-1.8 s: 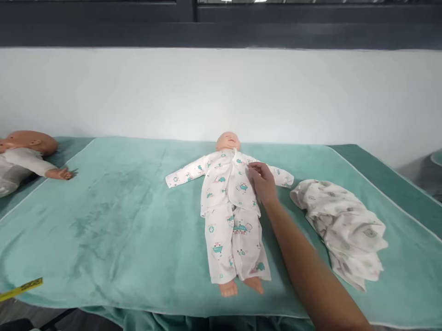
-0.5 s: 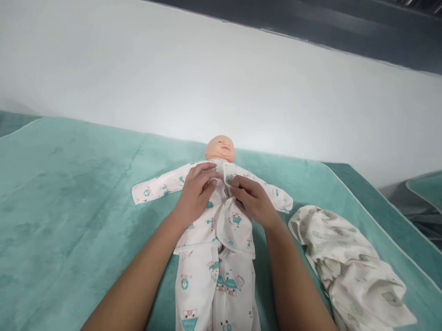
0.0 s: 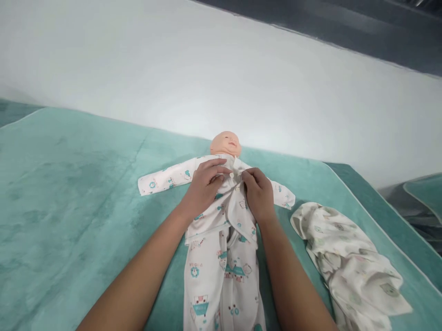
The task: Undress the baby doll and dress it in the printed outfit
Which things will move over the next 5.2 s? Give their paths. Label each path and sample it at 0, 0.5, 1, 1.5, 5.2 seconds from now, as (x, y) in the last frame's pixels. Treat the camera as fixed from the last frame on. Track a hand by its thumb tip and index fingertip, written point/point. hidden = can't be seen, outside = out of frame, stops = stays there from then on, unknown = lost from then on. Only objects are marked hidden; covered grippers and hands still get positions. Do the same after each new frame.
white baby shirt with teal print: (222, 198) (222, 195) (220, 198) (167, 210) (280, 230)
left hand: (222, 178)/(232, 177) (221, 202)/(233, 202) (220, 202)/(231, 207) (144, 192)/(155, 184) unknown
right hand: (244, 175)/(242, 184) (229, 209)/(231, 211) (238, 205)/(236, 205) unknown

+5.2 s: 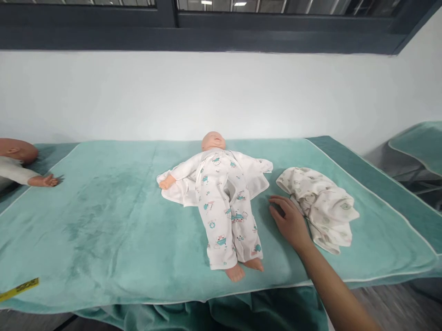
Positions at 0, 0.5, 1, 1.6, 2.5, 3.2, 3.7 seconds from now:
baby doll: (221, 175) (221, 175) (221, 175) (221, 178) (205, 181) (212, 182) (214, 176)
white baby shirt with teal print: (250, 178) (250, 178) (250, 178) (180, 181) (241, 173) (249, 173) (248, 161)
white baby pants with teal print: (228, 213) (228, 213) (228, 213) (228, 213) (228, 213) (228, 213) (229, 223)
right hand: (270, 207)/(268, 203) (270, 208)/(267, 203) (257, 192)/(254, 183) (191, 164)/(190, 156) (254, 156)/(250, 159) (266, 149)/(258, 152) (229, 171)/(226, 166)

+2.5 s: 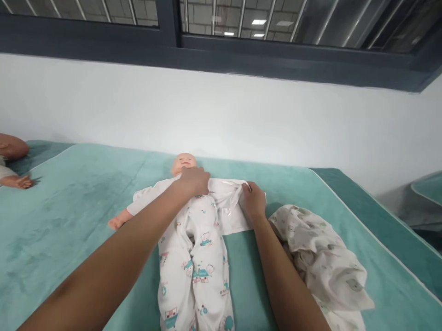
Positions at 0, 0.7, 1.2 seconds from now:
white baby shirt with teal print: (229, 202) (236, 205) (233, 194)
white baby pants with teal print: (195, 262) (195, 262) (190, 279)
left hand: (208, 193)/(209, 185) (219, 186)/(219, 178) (176, 211)/(171, 198)
right hand: (246, 184)/(243, 187) (259, 181)/(251, 181) (209, 202)/(209, 195)

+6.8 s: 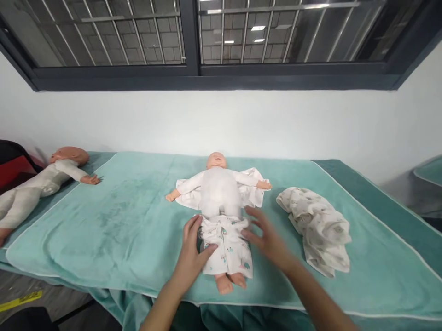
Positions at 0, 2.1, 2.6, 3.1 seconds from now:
baby doll: (220, 193) (220, 193) (218, 191) (167, 173)
white baby pants with teal print: (226, 245) (185, 233) (177, 217) (177, 217)
left hand: (212, 246)/(202, 221) (173, 234)/(181, 218) (220, 228)/(216, 218) (160, 187)/(164, 184)
right hand: (248, 231)/(248, 212) (224, 186)/(226, 178) unknown

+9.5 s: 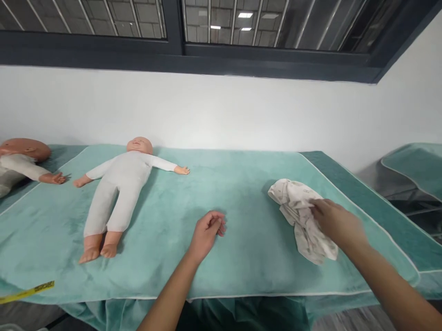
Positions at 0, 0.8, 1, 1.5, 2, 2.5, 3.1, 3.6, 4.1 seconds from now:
cream baby shirt with pastel print: (304, 216) (203, 221) (201, 222) (228, 243) (222, 244) (228, 225) (232, 249) (226, 248) (255, 252)
cream baby pants with pastel print: hidden (322, 218) (349, 218) (372, 232) (377, 246) stops
left hand: (223, 219)/(224, 218) (197, 228)/(192, 215) (193, 232)/(191, 216) (232, 247)/(227, 214) (229, 236)/(220, 214) (174, 220)/(163, 203) (231, 252)/(229, 242) (193, 267)/(215, 248) (142, 264)/(152, 241)
right hand: (312, 208)/(310, 207) (286, 223)/(280, 211) (308, 225)/(306, 208) (366, 222)/(364, 220) (269, 277)/(259, 233) (301, 216)/(289, 221) (250, 259)/(229, 261) (289, 244)/(268, 229) (357, 257)/(342, 227)

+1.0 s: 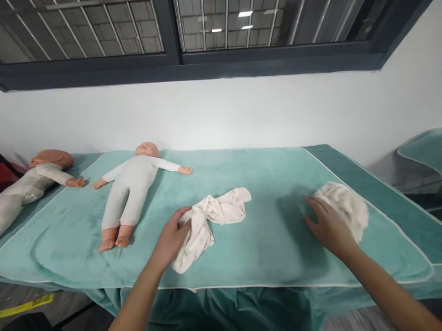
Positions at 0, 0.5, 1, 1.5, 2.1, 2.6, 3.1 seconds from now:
cream baby shirt with pastel print: (205, 219) (228, 237) (222, 238) (228, 219) (233, 243) (227, 242) (254, 245)
cream baby pants with pastel print: (343, 209) (372, 223) (359, 229) stops
left hand: (193, 224)/(192, 211) (217, 228)/(217, 203) (212, 218)/(208, 202) (168, 207)/(161, 194) (220, 236)/(220, 229) (186, 247)/(205, 233) (143, 242)/(152, 225)
right hand: (306, 218)/(304, 202) (367, 214)/(368, 212) (256, 260)/(249, 222) (280, 202)/(273, 208) (239, 244)/(218, 244) (277, 232)/(256, 217) (342, 242)/(327, 214)

